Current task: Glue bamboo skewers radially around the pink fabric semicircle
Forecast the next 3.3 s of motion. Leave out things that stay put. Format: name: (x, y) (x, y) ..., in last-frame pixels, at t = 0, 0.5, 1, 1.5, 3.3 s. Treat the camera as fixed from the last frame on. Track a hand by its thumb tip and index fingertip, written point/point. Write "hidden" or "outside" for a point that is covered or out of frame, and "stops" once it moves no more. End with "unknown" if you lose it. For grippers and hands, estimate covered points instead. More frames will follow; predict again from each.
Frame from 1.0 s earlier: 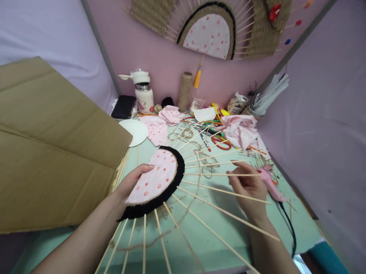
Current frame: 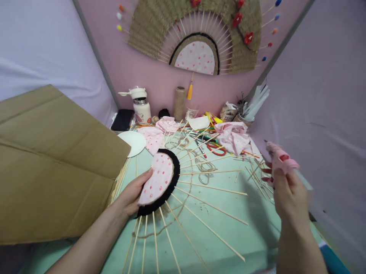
pink fabric semicircle fan with bamboo skewers: (162, 183) (163, 184) (164, 185) (162, 185) (156, 186)
pink hot glue gun: (280, 158) (230, 162) (217, 164) (214, 166) (213, 171)
left hand: (154, 173)/(162, 171) (157, 174)/(163, 177) (159, 176)/(165, 180) (159, 174)/(167, 182) (165, 184)/(174, 180)
right hand: (274, 168)/(267, 165) (230, 160)/(215, 163) (216, 169)/(204, 171) (212, 171)/(201, 175) (209, 180)/(203, 182)

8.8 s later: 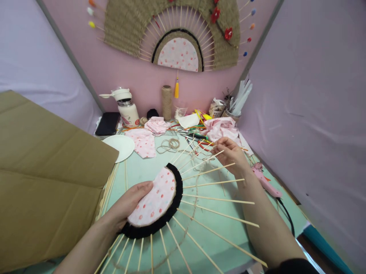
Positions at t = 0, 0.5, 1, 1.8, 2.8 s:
pink fabric semicircle fan with bamboo skewers: (160, 202) (161, 204) (162, 204) (159, 194) (159, 196)
loose jute twine strand: (205, 158) (196, 159) (193, 162) (188, 163) (187, 165)
left hand: (157, 184)/(159, 191) (158, 186)/(161, 193) (160, 186)/(162, 193) (154, 178)/(155, 182) (158, 180)/(156, 186)
right hand: (217, 146)/(219, 145) (193, 154)/(197, 154) (189, 159)/(191, 160) (191, 160)/(193, 162) (186, 164)/(187, 165)

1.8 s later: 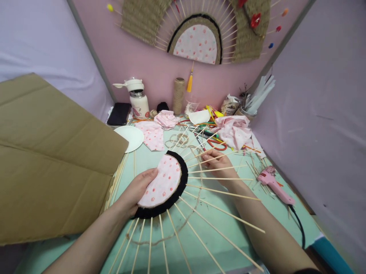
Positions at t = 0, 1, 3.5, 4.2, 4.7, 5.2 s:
pink hot glue gun: (273, 185) (273, 185) hidden (209, 166) (214, 166) (218, 165)
loose jute twine strand: (199, 158) (198, 161) (197, 166) stops

